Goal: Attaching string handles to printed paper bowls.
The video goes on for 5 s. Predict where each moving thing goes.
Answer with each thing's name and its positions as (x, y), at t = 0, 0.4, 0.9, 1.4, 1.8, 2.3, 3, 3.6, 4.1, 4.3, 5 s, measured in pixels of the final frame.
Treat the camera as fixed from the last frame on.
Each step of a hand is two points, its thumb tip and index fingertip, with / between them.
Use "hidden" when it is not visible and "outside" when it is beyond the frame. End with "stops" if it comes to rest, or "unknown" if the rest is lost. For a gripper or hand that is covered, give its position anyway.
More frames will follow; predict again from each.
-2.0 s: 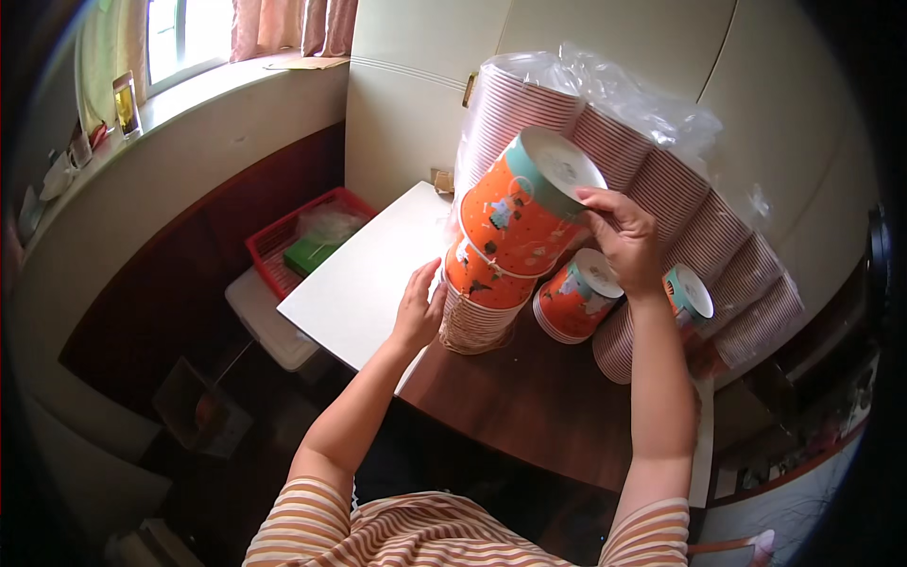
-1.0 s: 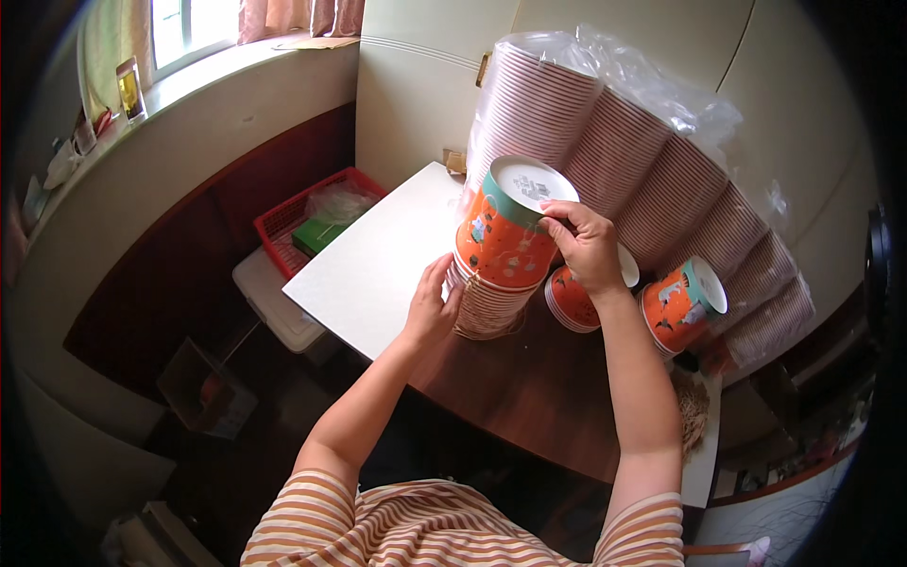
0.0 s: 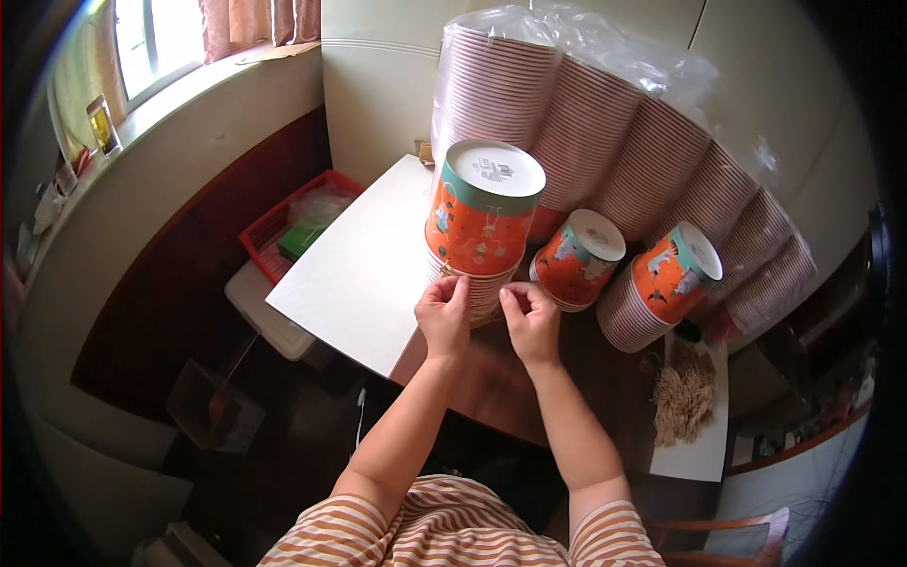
left hand: (464, 275)/(461, 278) (458, 288)/(459, 293) (421, 283)/(413, 258) (424, 252)/(419, 233) (417, 252)/(415, 237) (411, 287)/(408, 258) (431, 248)/(440, 217) (433, 250)/(440, 218) (411, 265)/(413, 248) (419, 273)/(422, 256) (420, 296)/(420, 259)
right hand: (505, 290)/(506, 290) (481, 298)/(493, 279) (493, 293)/(493, 288) (500, 311)/(501, 300) (525, 293)/(520, 284) (559, 230)/(563, 210) (514, 198)/(516, 190) (509, 198)/(514, 194) (534, 243)/(544, 219) (538, 302)/(547, 281) (492, 304)/(495, 278)

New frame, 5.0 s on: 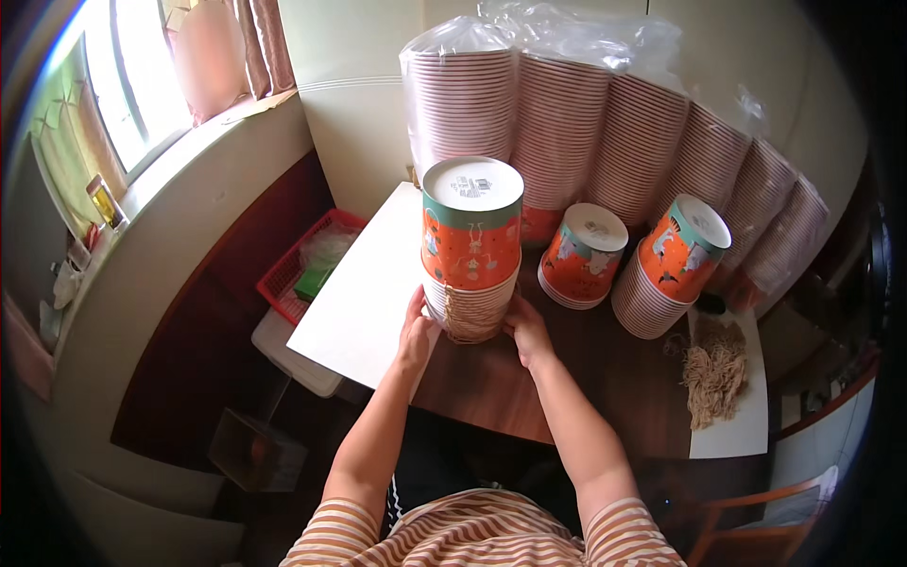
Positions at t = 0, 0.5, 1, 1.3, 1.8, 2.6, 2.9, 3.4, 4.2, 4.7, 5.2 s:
short stack of orange paper bowls: (581, 255) (581, 255) (581, 255) (581, 255) (581, 255) (575, 262) (583, 274) (613, 243) (585, 258) stops
orange paper bowl with white inside: hidden hidden hidden hidden hidden hidden hidden (559, 293) (606, 348) (593, 387) (590, 375)
left hand: (429, 319)/(425, 283) (429, 329)/(420, 294) (428, 368)/(430, 350) (478, 475)/(631, 430) (754, 523)/(791, 511) (547, 338)/(535, 325) (556, 317)/(558, 320) (547, 313)/(552, 313) (554, 347)/(559, 335) (571, 338)/(574, 331) (449, 447)/(445, 449)
right hand: (503, 314)/(502, 287) (509, 307)/(504, 285) (535, 405)/(530, 397) (559, 437)/(556, 429) (591, 332)/(591, 331) (615, 253)/(626, 249) (622, 258)/(633, 256) (655, 240)/(667, 240) (626, 405)/(618, 406) (634, 372)/(630, 352) (626, 388)/(623, 372)

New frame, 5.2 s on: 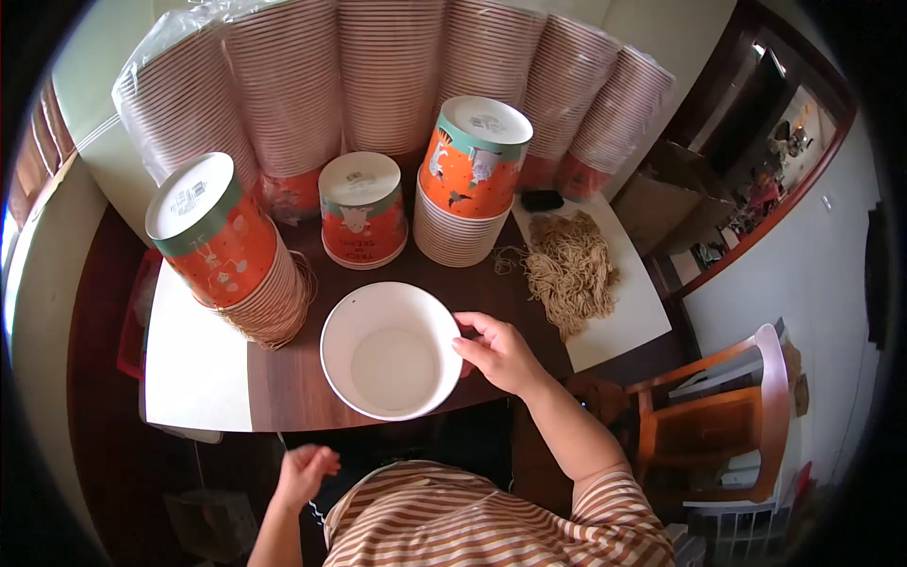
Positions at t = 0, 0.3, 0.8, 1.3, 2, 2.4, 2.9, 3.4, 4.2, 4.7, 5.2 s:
piece of tan string: hidden hidden hidden (576, 204) (659, 152) (692, 103) (509, 326) (425, 399) (425, 423) (444, 404) (491, 430)
left hand: (324, 451)/(325, 453) (299, 431)/(279, 424) (345, 451)/(318, 423) (308, 421)/(302, 407) (369, 471)/(377, 454) (353, 415)/(365, 399) (364, 348)/(379, 344) (408, 395)/(424, 399) (417, 433)/(417, 422) (458, 381)/(465, 349) (464, 449)/(468, 428)
right hand: (456, 339)/(450, 320) (508, 289)/(505, 286) (512, 269)/(520, 269) (609, 163)/(606, 164) (724, 33)/(715, 32) unknown

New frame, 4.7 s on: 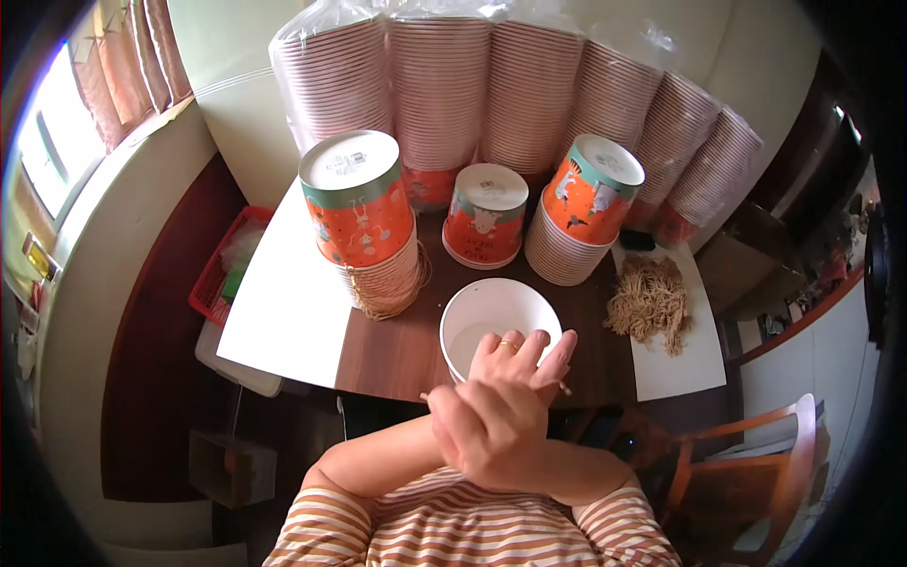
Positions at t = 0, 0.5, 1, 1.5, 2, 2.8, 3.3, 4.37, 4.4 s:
piece of tan string: (546, 384) (577, 415) (548, 380) (540, 398) (545, 397) (491, 315) (459, 378) stops
left hand: (552, 373)/(567, 344) (549, 429)/(556, 411) (458, 305)/(457, 288) (442, 304)/(451, 303) (446, 307)/(454, 303) (435, 332)/(438, 336) (453, 391)/(456, 394) (454, 389)/(461, 371) (453, 386)/(458, 373)
right hand: (452, 409)/(446, 387) (591, 381)/(593, 376) (486, 309)/(486, 312) (470, 309)/(470, 311) (466, 308)/(468, 311) (514, 319)/(513, 308) (464, 419)/(459, 413) (466, 399)/(472, 395) (467, 398)/(473, 393)

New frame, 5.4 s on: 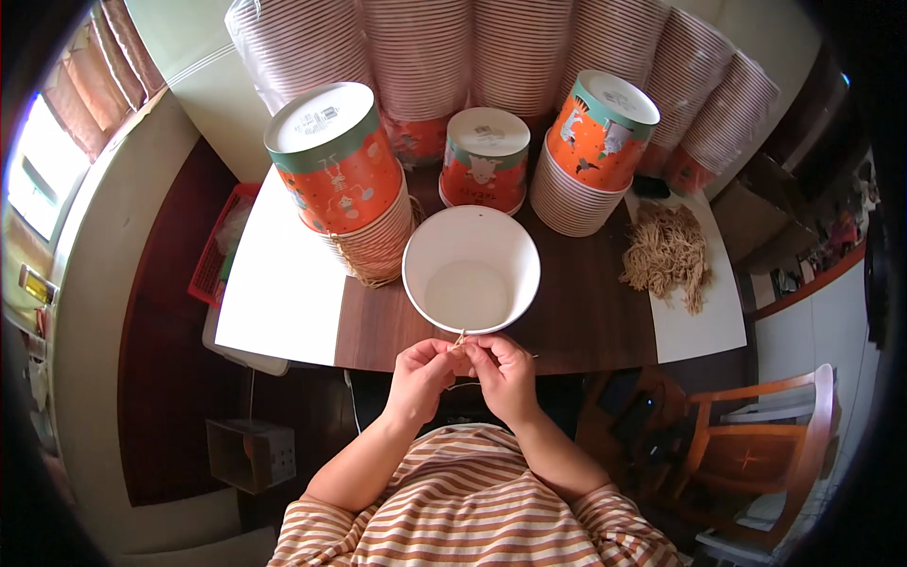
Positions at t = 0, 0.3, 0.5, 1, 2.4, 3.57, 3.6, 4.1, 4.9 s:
left hand: (455, 347)/(456, 352) (454, 349)/(456, 353) (455, 351)/(460, 351) (455, 353)/(455, 351) (455, 358)/(447, 355) (456, 359)/(450, 347) (457, 359)/(451, 347) (447, 355)/(444, 349) (436, 350)/(438, 347)

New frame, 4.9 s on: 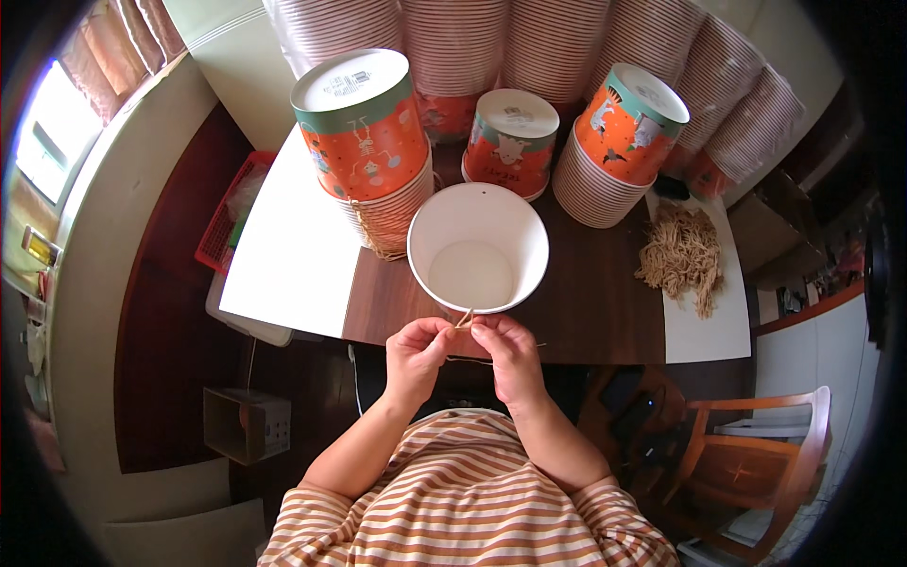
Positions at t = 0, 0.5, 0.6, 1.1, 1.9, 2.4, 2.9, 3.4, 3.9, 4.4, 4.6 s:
left hand: (448, 329)/(450, 326) (448, 328)/(451, 326) (448, 329)/(451, 327) (451, 319)/(455, 318) (470, 333)/(466, 315) (466, 333)/(463, 321) (459, 326)/(458, 322) (455, 332)/(457, 324) (452, 329)/(458, 325) (471, 334)/(469, 320) (465, 333)/(461, 323)

